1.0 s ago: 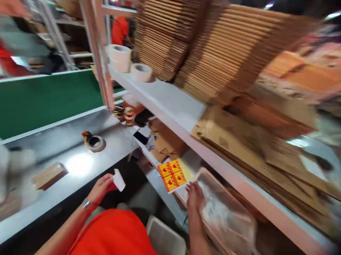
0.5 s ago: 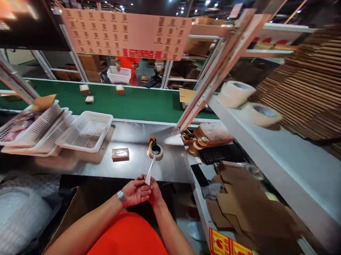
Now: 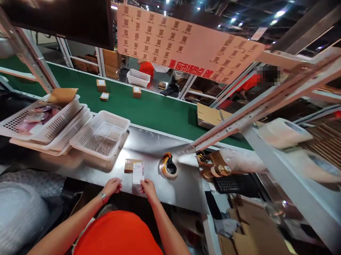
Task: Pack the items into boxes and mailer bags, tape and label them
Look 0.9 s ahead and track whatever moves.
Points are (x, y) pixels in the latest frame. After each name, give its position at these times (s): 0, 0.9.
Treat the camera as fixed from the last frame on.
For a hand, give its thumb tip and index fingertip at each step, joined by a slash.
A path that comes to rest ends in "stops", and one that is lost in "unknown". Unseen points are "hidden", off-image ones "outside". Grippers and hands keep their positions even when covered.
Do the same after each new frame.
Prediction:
small flat cardboard box: (131, 166) (138, 167)
left hand: (124, 176)/(120, 181) (134, 164)/(134, 166)
right hand: (138, 179)/(141, 183) (134, 173)/(136, 177)

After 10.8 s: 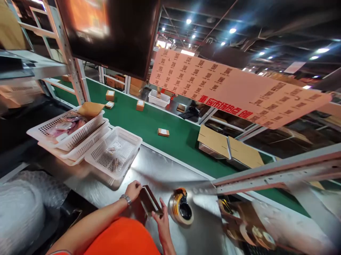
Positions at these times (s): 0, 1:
left hand: (141, 185)/(142, 186) (146, 200)/(140, 181)
right hand: (154, 210)/(157, 198) (155, 199)/(152, 195)

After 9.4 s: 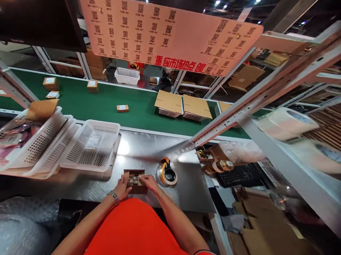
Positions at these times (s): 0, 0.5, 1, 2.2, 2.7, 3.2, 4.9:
small brown cardboard box: (135, 181) (134, 178) (132, 179) (135, 185) (135, 184) (136, 184) (151, 185)
yellow tape dispenser with tape roll: (168, 174) (168, 174) (168, 174) (144, 176) (143, 180) (148, 185) (175, 194)
left hand: (130, 189)/(128, 177) (130, 182)/(124, 177) (128, 177)/(126, 180) (134, 173)/(130, 177) unknown
right hand: (139, 177)/(143, 185) (142, 179)/(145, 171) (142, 189)/(138, 179) (148, 170)/(145, 169) (148, 178)/(146, 175) (150, 190)/(147, 181) (179, 202)/(173, 191)

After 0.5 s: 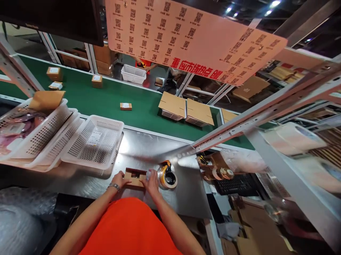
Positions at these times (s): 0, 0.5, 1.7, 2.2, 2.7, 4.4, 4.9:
small brown cardboard box: (135, 178) (133, 179) (136, 185) (137, 184) (137, 184) (153, 186) (138, 182)
yellow tape dispenser with tape roll: (168, 176) (168, 176) (145, 176) (144, 181) (149, 186) (177, 198) (160, 188)
left hand: (130, 181)/(124, 175) (129, 176)/(126, 179) (134, 173)/(131, 176) unknown
right hand: (142, 179)/(145, 171) (141, 189)/(138, 178) (150, 171)/(147, 170) (150, 179)/(147, 176) (150, 191)/(148, 182) (179, 205)/(174, 194) (165, 198)/(158, 187)

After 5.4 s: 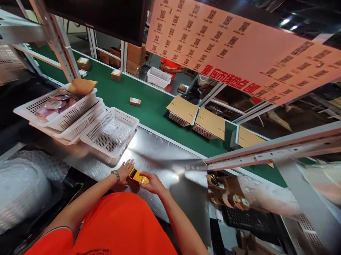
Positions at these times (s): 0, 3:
small brown cardboard box: (131, 179) (146, 170)
yellow tape dispenser with tape roll: (139, 177) (174, 181)
left hand: (125, 182)/(133, 163) (127, 172)/(136, 175)
right hand: (141, 184)/(138, 175) (137, 175)/(137, 178)

